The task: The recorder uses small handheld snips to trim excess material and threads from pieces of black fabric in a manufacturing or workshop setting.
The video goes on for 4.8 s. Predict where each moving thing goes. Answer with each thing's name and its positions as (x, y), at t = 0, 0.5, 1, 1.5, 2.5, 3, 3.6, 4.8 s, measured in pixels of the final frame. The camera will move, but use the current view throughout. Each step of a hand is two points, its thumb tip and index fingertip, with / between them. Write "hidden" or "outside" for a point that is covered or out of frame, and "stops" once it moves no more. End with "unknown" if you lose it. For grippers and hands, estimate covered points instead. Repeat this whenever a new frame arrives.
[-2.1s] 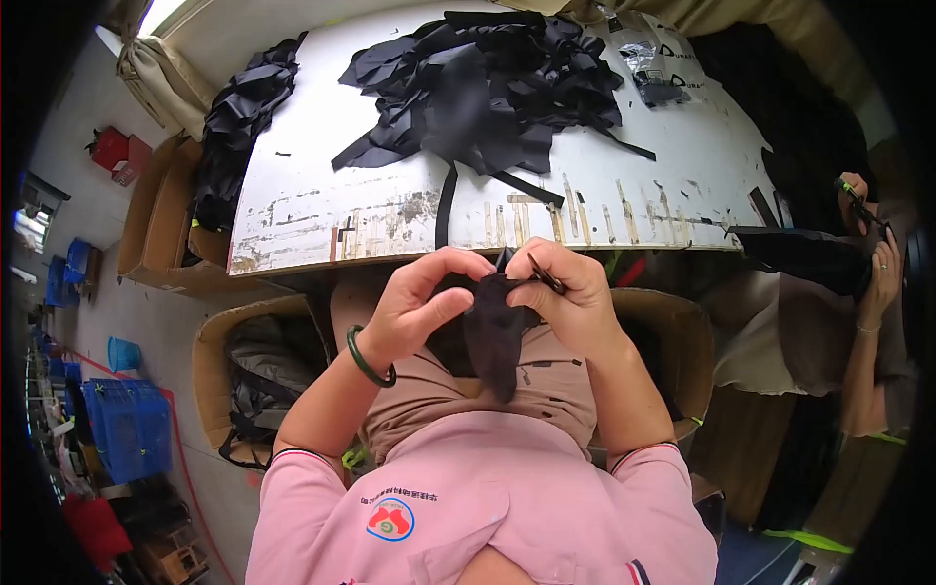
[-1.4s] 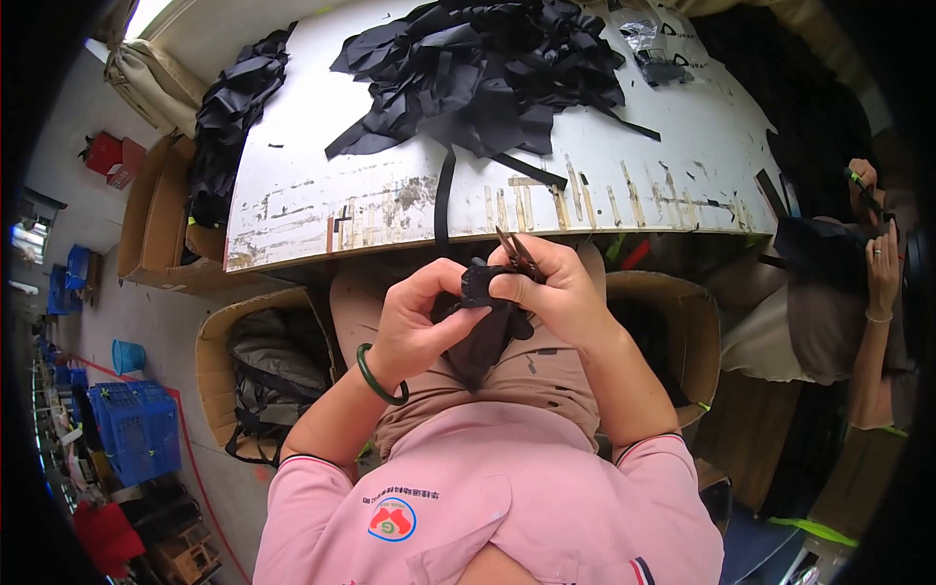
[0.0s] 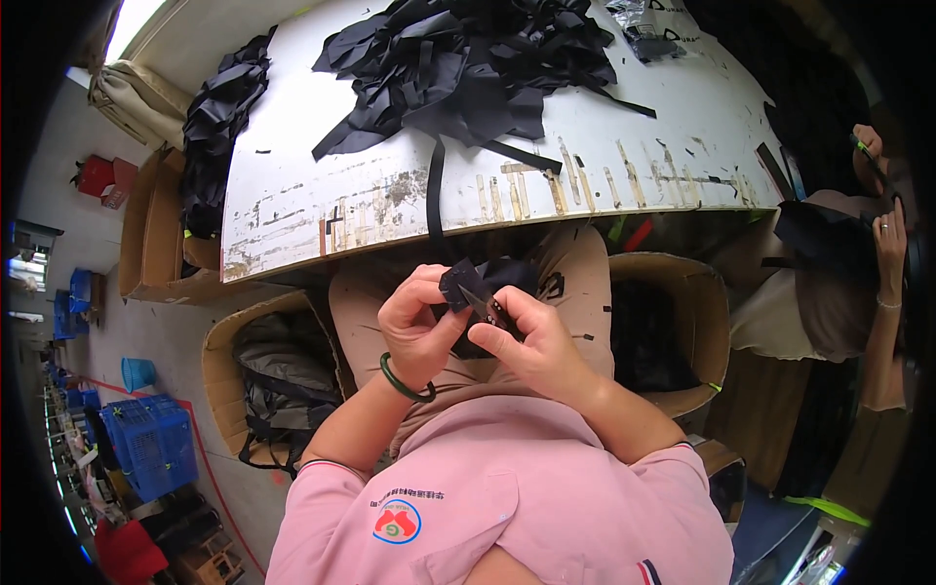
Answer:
small metal thread snips: (487, 309) (491, 305) (506, 308) (518, 332) (524, 355) (512, 366) (516, 366) (526, 333)
black fabric piece: (480, 290) (478, 298) (476, 318) (489, 345) (469, 385) (466, 400) (466, 401) (490, 329)
left hand: (468, 305)/(457, 303) (471, 308)/(461, 304) (470, 323)/(465, 317) (480, 348)/(475, 339) (459, 376)/(471, 366) (464, 386)/(478, 377) (467, 389)/(479, 382) (487, 333)/(490, 321)
right hand: (474, 331)/(487, 328) (479, 330)/(499, 324) (499, 325)/(513, 326) (511, 359)/(539, 340) (527, 386)/(545, 362) (519, 392)/(534, 365) (521, 393)/(539, 365) (516, 364)/(542, 345)

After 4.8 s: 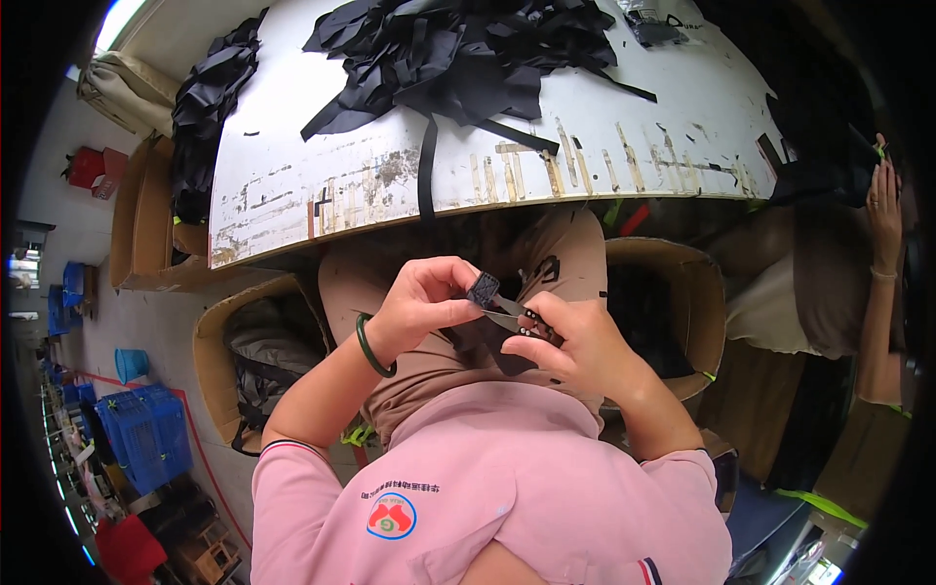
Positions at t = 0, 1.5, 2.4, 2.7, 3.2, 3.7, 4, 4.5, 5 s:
small metal thread snips: (521, 319) (711, 299) (588, 217) (540, 174) (831, 264) (805, 189) (602, 376) (586, 205) (402, 369)
black fabric piece: (483, 314) (584, 293) hidden hidden hidden hidden hidden hidden hidden
black fabric piece: hidden hidden (431, 167) (467, 183) (700, 191) (639, 207) (509, 264) (463, 187) (480, 257)
left hand: (480, 318)/(483, 306) (459, 162)/(440, 123) (420, 153)/(422, 142) (468, 230)/(464, 178) (369, 110)/(353, 90) (549, 358)/(573, 349) (446, 191)/(485, 151) (405, 194)/(398, 147) (407, 229)/(439, 195)
right hand: (510, 351)/(537, 331) (697, 293)/(702, 301) (564, 205)/(578, 171) (514, 175)/(516, 167) (794, 260)/(791, 237) (742, 168)/(732, 121) (561, 405)/(539, 398) (559, 209)/(551, 185) (426, 364)/(400, 353)

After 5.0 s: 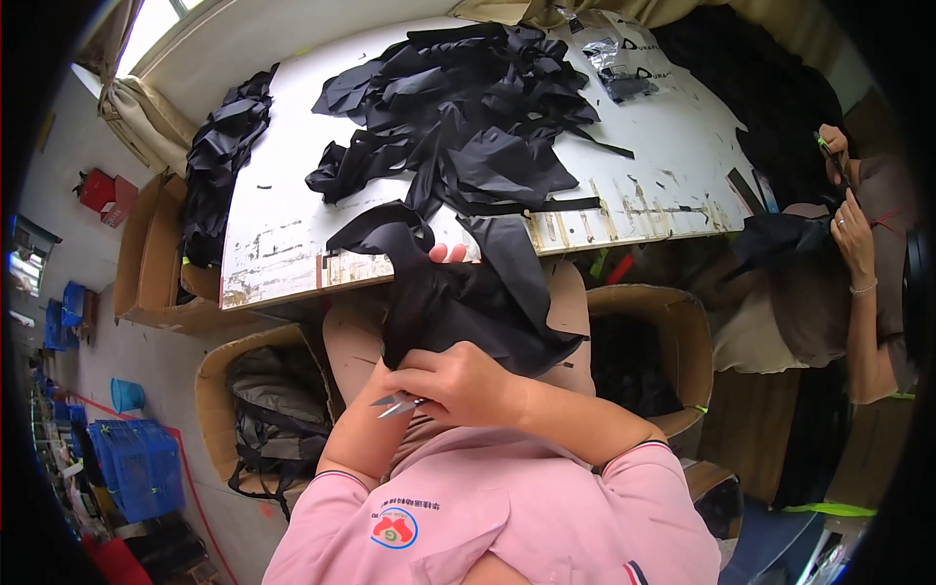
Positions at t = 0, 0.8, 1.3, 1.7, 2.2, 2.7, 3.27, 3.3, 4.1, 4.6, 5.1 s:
small metal thread snips: (401, 402) (504, 260) (486, 274) (499, 274) (509, 291) (484, 297) (446, 370) (438, 377) (464, 296) (449, 302) (488, 278)
black fabric piece: (468, 304) (433, 282) (403, 293) (434, 302) (440, 349) (423, 359) (457, 388) (471, 397) (470, 350) (454, 367) (469, 346)
left hand: (405, 280)/(432, 252) (414, 377)/(427, 278) (364, 281)/(385, 250) (417, 305)/(389, 269) (457, 346)/(452, 306) (449, 331)/(444, 317) (422, 336)/(438, 332) (430, 340)/(448, 336) (443, 331)/(435, 316) (424, 333)/(415, 336) (461, 327)/(455, 323)
right hand: (422, 399)/(399, 387) (469, 260)/(488, 256) (452, 297)/(471, 300) (460, 299)/(473, 298) (474, 317)/(478, 313) (462, 327)/(468, 283) (455, 396)/(447, 380) (444, 407)/(435, 392) (454, 316)/(461, 301) (433, 332)/(431, 318) (478, 298)/(466, 296)

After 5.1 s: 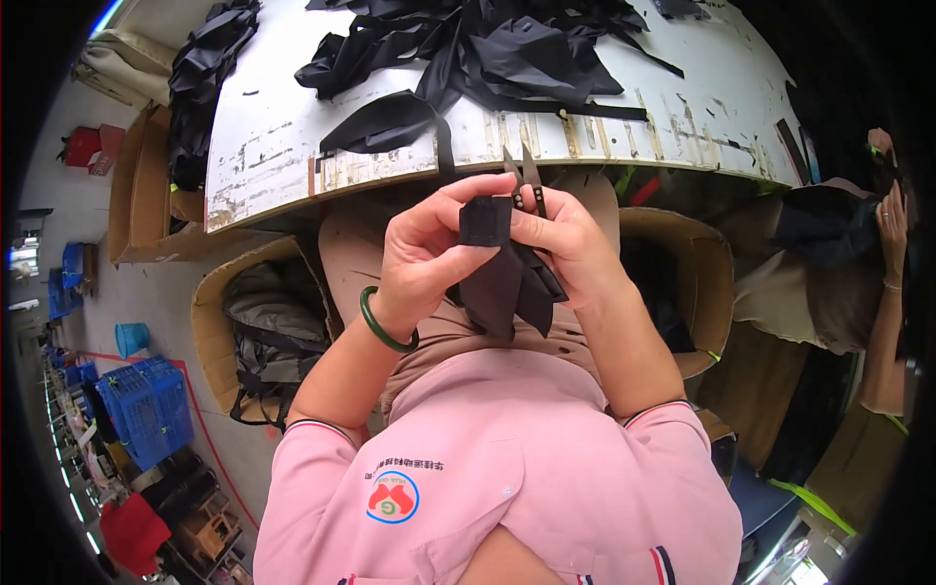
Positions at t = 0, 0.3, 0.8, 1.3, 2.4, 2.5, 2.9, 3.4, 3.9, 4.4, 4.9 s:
small metal thread snips: (526, 186) (519, 200) (551, 164) (501, 245) (514, 246) (520, 248) (526, 262) (530, 266) (524, 278) (525, 286) (539, 287)
black fabric piece: (497, 271) (495, 285) (493, 258) (483, 230) (488, 260) (487, 263) (481, 287) (484, 292) (486, 311) (490, 314) (495, 328)
left hand: (489, 246)/(482, 240) (490, 263)/(485, 256) (493, 242)/(488, 230) (470, 236)/(465, 225) (483, 260)/(481, 249) (483, 265)/(483, 252) (481, 282)/(483, 271) (484, 282)/(486, 272) (485, 303)/(487, 292) (485, 314)/(484, 304) (479, 328)/(491, 317)
right hand: (513, 210)/(496, 206) (510, 240)/(496, 236) (520, 194)/(532, 171) (483, 272)/(502, 280) (498, 270)/(503, 265) (508, 270)/(507, 267) (518, 292)/(541, 289) (522, 299)/(549, 292) (524, 307)/(550, 292) (519, 314)/(551, 296) (533, 315)/(555, 303)

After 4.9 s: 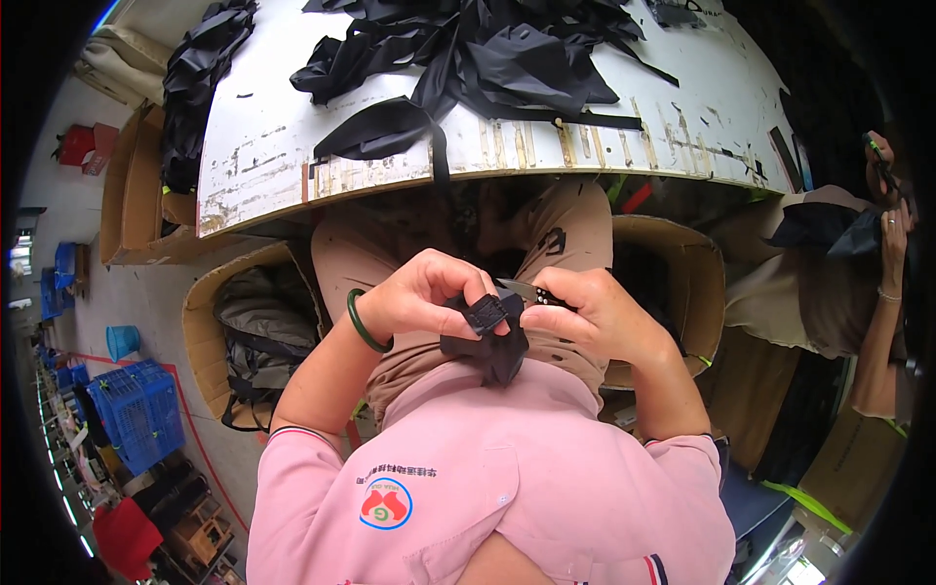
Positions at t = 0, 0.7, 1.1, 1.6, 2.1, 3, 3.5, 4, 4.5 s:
small metal thread snips: (532, 294) (516, 324) (514, 325) (530, 301) (525, 285) (553, 260) (794, 343) (733, 344) (472, 332)
black fabric piece: (490, 336) (475, 359) (475, 362) (480, 351) (495, 295) (510, 297) (674, 299) (663, 350) hidden
black fabric piece: (377, 130) (377, 130) (377, 130) (377, 130) (377, 130) (377, 130) (377, 130) (360, 153) (388, 422)
left hand: (474, 336)/(485, 325) (467, 348)/(478, 340) (471, 349)/(484, 343) (484, 349)/(497, 342) (495, 288)/(502, 278) (516, 296)/(520, 286) (382, 120)/(371, 87) (348, 84)/(340, 126) (317, 333)/(338, 288)
right hand: (527, 322)/(548, 310) (522, 356)/(542, 326) (523, 361)/(538, 327) (529, 335)/(548, 308) (514, 321)/(538, 289) (530, 279)/(542, 261) (778, 350)/(780, 350) (755, 305)/(750, 305) (415, 376)/(442, 287)

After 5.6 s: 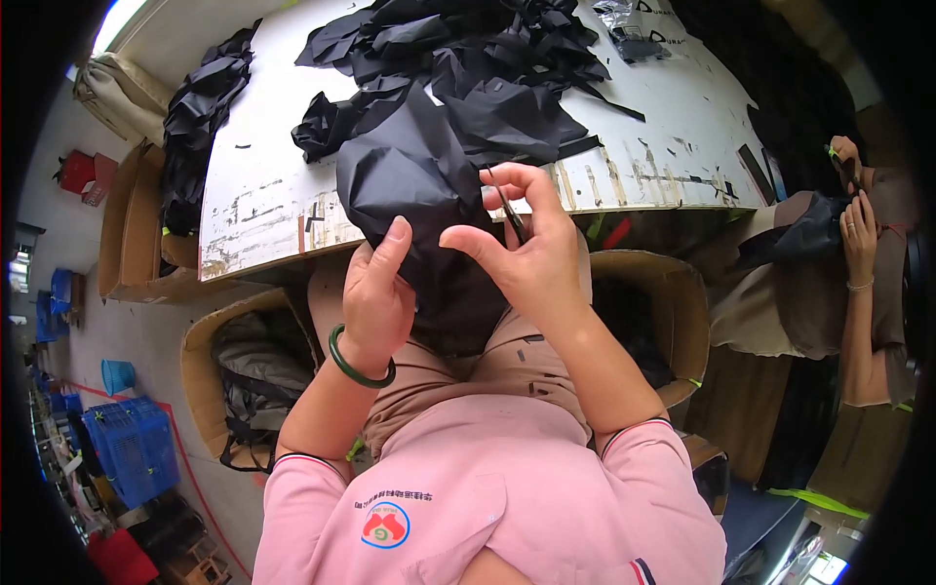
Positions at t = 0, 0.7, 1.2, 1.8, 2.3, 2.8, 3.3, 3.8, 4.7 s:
small metal thread snips: (510, 214) (551, 178) (544, 192) (531, 237) (534, 264) (525, 220) (517, 226) (496, 243) (475, 304)
black fabric piece: (420, 205) (446, 257) (445, 291) (446, 311) (480, 337) (487, 292) (478, 303) (476, 313) (459, 261)
left hand: (394, 223)/(422, 207) (347, 220)/(353, 195) (452, 263)/(434, 199) (455, 282)/(450, 253) (497, 268)/(515, 243) (480, 286)/(476, 263) (464, 287)/(461, 277) (461, 312)/(455, 308) (444, 282)/(431, 276)
right hand: (451, 224)/(492, 184) (505, 210)/(520, 204) (484, 233)/(500, 224) (505, 265)/(512, 240) (474, 310)/(486, 288) (492, 253)/(497, 242) (491, 260)/(485, 252) (481, 278)/(475, 274) (464, 324)/(472, 328)

